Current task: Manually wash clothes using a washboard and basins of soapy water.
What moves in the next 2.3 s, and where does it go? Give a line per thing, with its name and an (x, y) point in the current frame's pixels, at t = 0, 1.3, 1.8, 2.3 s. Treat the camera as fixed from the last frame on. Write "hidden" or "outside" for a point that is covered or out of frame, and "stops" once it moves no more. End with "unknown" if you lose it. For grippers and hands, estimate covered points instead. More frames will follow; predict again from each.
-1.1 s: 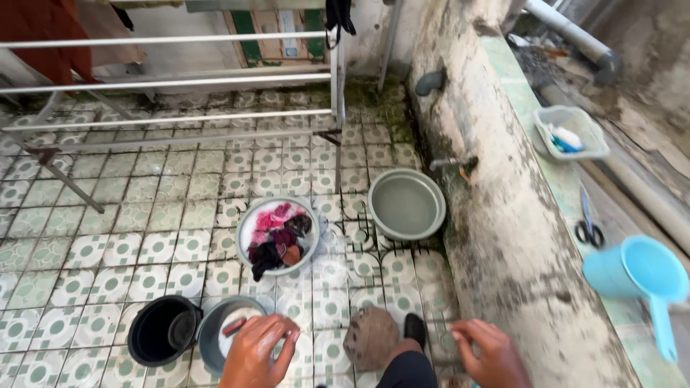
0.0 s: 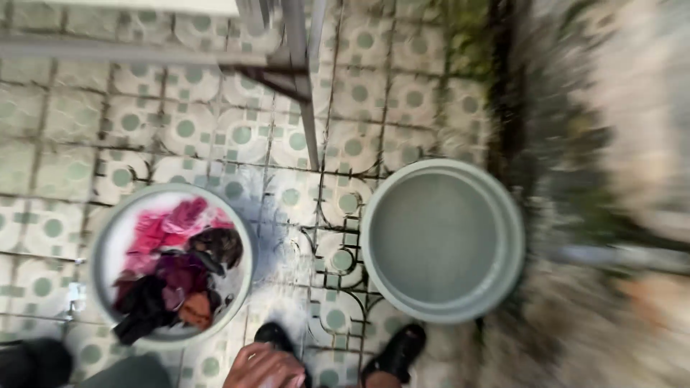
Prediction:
orange tap handle: (640, 299) hidden hidden (625, 287)

